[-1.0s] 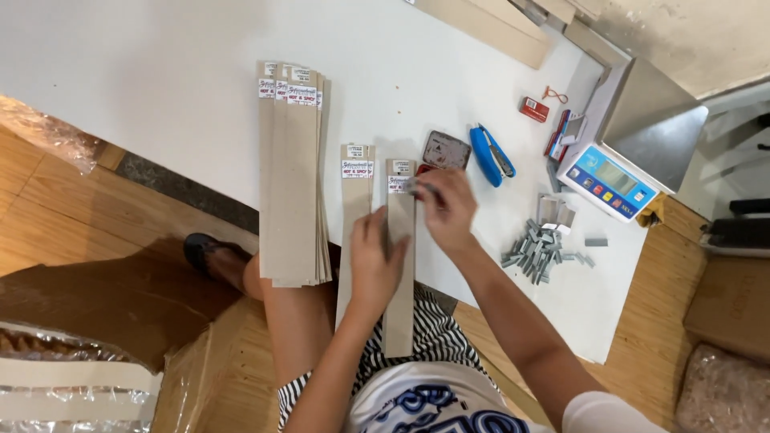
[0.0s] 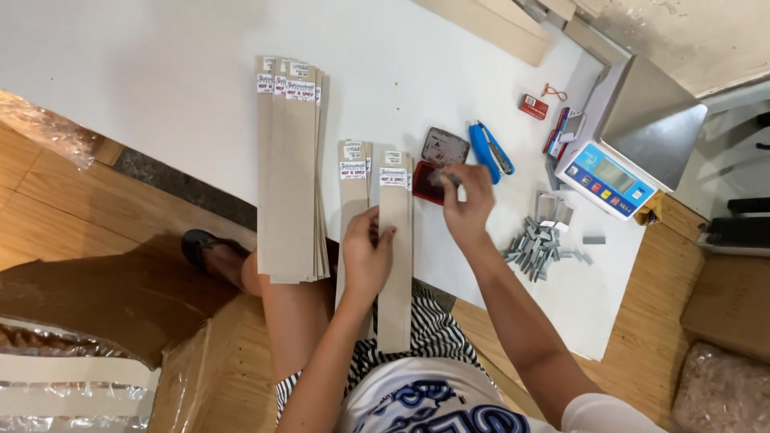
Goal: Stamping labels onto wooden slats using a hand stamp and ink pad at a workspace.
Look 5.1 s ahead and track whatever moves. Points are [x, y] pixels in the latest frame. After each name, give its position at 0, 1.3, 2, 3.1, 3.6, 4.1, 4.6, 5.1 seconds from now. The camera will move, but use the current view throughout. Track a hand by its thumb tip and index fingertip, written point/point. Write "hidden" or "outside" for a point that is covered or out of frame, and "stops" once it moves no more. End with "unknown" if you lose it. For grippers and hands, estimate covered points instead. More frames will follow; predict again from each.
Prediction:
small hand stamp: [438, 179] [403, 189] [441, 186] [445, 189] [407, 186] [443, 186] [407, 190] [433, 187]
labeled beige slat: [393, 250] [335, 223] [326, 227] [326, 227] [326, 227] [326, 227] hidden hidden
labeled beige slat: hidden [398, 255] [395, 254] [339, 234] [339, 234] [339, 234] hidden hidden
labeled beige slat: hidden hidden hidden [398, 255] [380, 239] [380, 239] [336, 223] [335, 226]
left hand: [390, 229]/[378, 209] [381, 222]/[364, 193] [387, 225]/[379, 212] [400, 228]/[381, 199] [372, 216]/[357, 202] [369, 215]/[354, 201] [378, 221]/[360, 192] [352, 218]/[340, 193]
right hand: [442, 173]/[445, 171] [401, 181]/[400, 180] [440, 178]/[441, 177] [444, 180]/[445, 178] [411, 184]/[411, 181] [443, 178]/[444, 176] [408, 185]/[406, 183] [437, 180]/[437, 178]

